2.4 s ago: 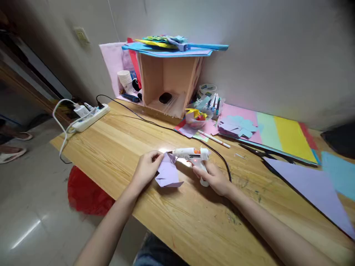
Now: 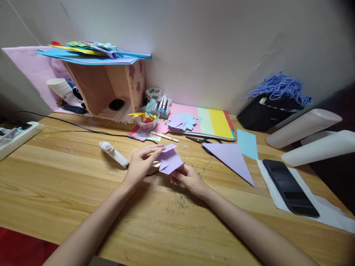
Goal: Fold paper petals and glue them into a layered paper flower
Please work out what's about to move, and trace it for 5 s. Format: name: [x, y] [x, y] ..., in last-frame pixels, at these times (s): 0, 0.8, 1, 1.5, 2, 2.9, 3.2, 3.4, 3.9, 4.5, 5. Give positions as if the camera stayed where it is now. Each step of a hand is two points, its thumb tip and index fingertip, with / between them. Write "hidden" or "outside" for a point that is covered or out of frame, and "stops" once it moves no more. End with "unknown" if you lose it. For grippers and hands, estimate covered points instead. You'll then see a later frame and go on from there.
white hot glue gun: [114, 154] [114, 154] [114, 154] [114, 154] [114, 154] [114, 154] [114, 154] [114, 154] [114, 154] [114, 154] [128, 145]
small folded purple paper petal: [170, 160] [169, 163] [168, 165] [171, 173] [170, 175] [168, 171] [164, 161] [166, 158] [170, 168] [102, 181] [92, 176]
left hand: [162, 151]/[166, 148] [166, 156]/[163, 150] [165, 157]/[161, 150] [169, 165]/[168, 154] [169, 165]/[168, 156] [167, 163]/[166, 155] [162, 154]/[159, 151] [161, 155]/[157, 151] [165, 155]/[167, 153] [93, 169]/[95, 167] [82, 166]/[84, 167]
right hand: [170, 172]/[171, 177] [169, 176]/[168, 179] [171, 175]/[170, 179] [175, 164]/[179, 167] [174, 165]/[180, 168] [174, 167]/[172, 169] [174, 173]/[166, 163] [171, 182]/[165, 169] [177, 163]/[180, 173] [132, 165]/[133, 159] [116, 160]/[116, 158]

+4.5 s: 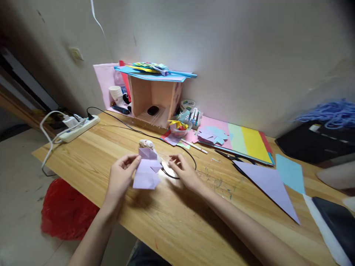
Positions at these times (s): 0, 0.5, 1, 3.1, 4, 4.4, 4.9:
white hot glue gun: [147, 145] [161, 145] [155, 154] [149, 152] stops
small folded purple paper petal: [147, 170] [133, 165] [134, 168] [191, 158] [215, 175] [211, 175] [207, 174]
left hand: [143, 158]/[142, 157] [129, 154]/[128, 156] [129, 157]/[129, 158] [187, 148]/[184, 146] [213, 180]/[212, 177] [208, 172]/[208, 174] [207, 170]/[208, 172]
right hand: [170, 162]/[168, 158] [155, 155]/[153, 154] [150, 164]/[150, 165] unknown

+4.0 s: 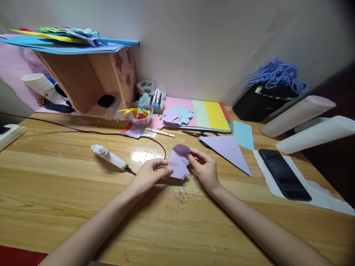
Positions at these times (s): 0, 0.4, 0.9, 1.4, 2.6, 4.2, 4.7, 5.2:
small folded purple paper petal: [179, 162] [175, 163] [172, 163] [170, 167] [172, 167] [172, 163] [175, 156] [176, 165]
left hand: [176, 169]/[177, 165] [171, 162]/[173, 163] [169, 160]/[172, 161] [169, 159]/[168, 164] [171, 164]/[174, 165] unknown
right hand: [188, 155]/[185, 150] [189, 161]/[180, 152] [186, 164]/[176, 157] [182, 167]/[173, 160] [178, 166]/[180, 171] [182, 161]/[183, 168] [186, 157]/[183, 160] [188, 162]/[180, 158]

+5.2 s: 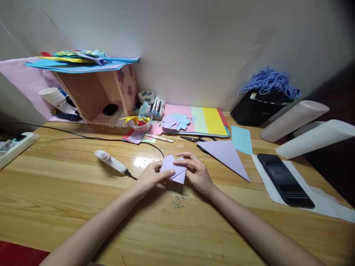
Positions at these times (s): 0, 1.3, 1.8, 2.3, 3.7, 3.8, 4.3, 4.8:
small folded purple paper petal: [174, 169] [178, 120] stops
large purple paper sheet: [226, 155] [222, 153] [223, 152] [200, 179] [201, 179] [201, 179] [200, 179] [196, 175]
left hand: [174, 168]/[174, 169] [175, 172]/[174, 165] [174, 170]/[173, 166] [178, 184]/[178, 164] [188, 183]/[188, 167] [188, 182]/[189, 168] [188, 178]/[184, 175] [185, 172]/[182, 169]
right hand: [184, 166]/[176, 162] [225, 155]/[231, 149] [226, 158]/[235, 151] [221, 175]/[211, 175] [212, 179]/[218, 181] [212, 179]/[219, 182] [212, 177]/[216, 176] [214, 175]/[220, 172]

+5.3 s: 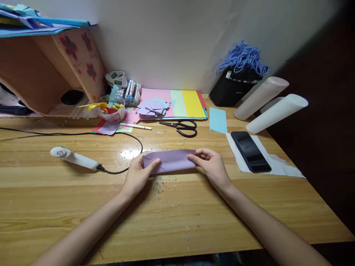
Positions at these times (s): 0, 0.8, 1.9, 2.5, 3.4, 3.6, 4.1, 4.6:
large purple paper sheet: [170, 161] [170, 162] [174, 173] [178, 170] [183, 165] [183, 165] [183, 163] [185, 152]
left hand: [159, 160]/[159, 157] [159, 160]/[160, 156] [171, 166]/[160, 174] [179, 158]/[171, 167] [179, 155]/[176, 164] [177, 154]/[174, 164] [177, 153]/[174, 163] [185, 157]/[184, 161]
right hand: [188, 156]/[193, 156] [188, 156]/[189, 152] [188, 159]/[189, 156] [191, 154]/[191, 151] [198, 146]/[195, 155] [196, 148]/[191, 154] [186, 158]/[184, 160] [188, 156]/[185, 160]

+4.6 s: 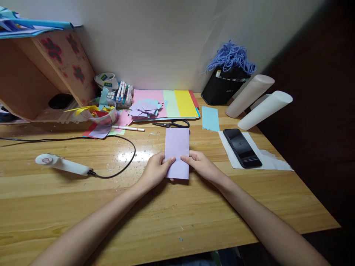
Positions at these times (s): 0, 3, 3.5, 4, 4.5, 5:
large purple paper sheet: [177, 153] [179, 151] [179, 153] [178, 152] [188, 142] [178, 142]
right hand: [181, 156]/[178, 160] [179, 157]/[180, 167] [179, 157]/[181, 168] [180, 156]/[181, 168] [184, 150]/[181, 162] [193, 140]/[189, 146]

